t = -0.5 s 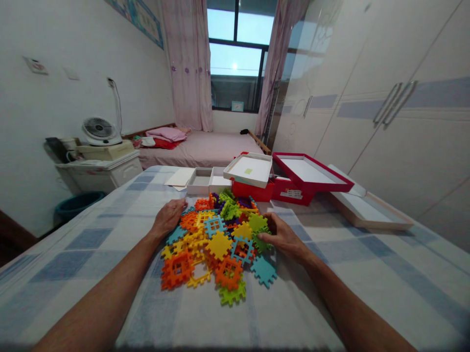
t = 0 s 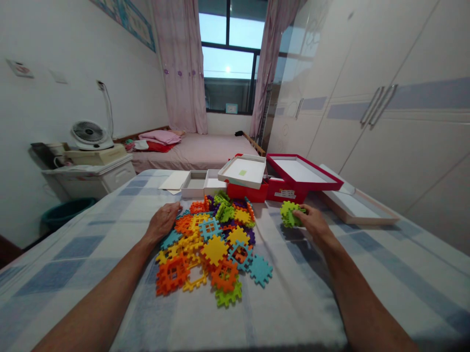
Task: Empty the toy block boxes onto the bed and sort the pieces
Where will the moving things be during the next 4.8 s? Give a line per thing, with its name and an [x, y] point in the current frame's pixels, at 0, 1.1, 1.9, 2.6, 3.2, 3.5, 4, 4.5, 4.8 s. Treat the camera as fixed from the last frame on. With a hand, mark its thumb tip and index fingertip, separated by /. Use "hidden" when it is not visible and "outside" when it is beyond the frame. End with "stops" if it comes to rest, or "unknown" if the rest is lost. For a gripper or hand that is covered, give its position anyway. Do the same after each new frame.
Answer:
green toy block piece: [291, 213] [307, 215] [302, 214] stops
green interlocking tiles: [224, 208] [224, 208] [224, 208] [220, 204] [284, 207] [307, 214] [324, 225] stops
yellow toy block piece: [242, 215] [242, 215] [252, 214] [252, 217] [252, 221] stops
right hand: [291, 212]/[291, 211] [300, 216]/[300, 208] [263, 214]/[259, 217] [231, 210]/[215, 208] [289, 207]/[284, 201] [300, 208]/[297, 200] [241, 212]/[235, 207] [243, 213]/[238, 208] [246, 211]/[246, 211]

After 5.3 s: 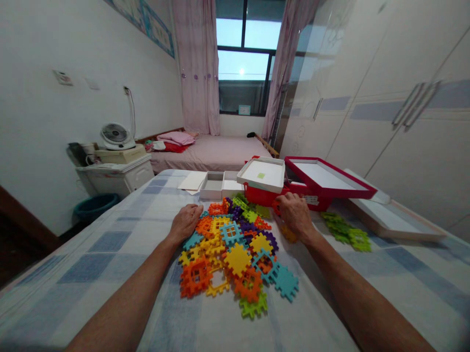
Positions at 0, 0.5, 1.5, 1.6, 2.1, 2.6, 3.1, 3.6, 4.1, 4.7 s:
small stack of green block pieces: [251, 215] [251, 215] [265, 205] [266, 204] [314, 210] [322, 223] stops
right hand: [280, 205]/[277, 202] [270, 213]/[266, 214] unknown

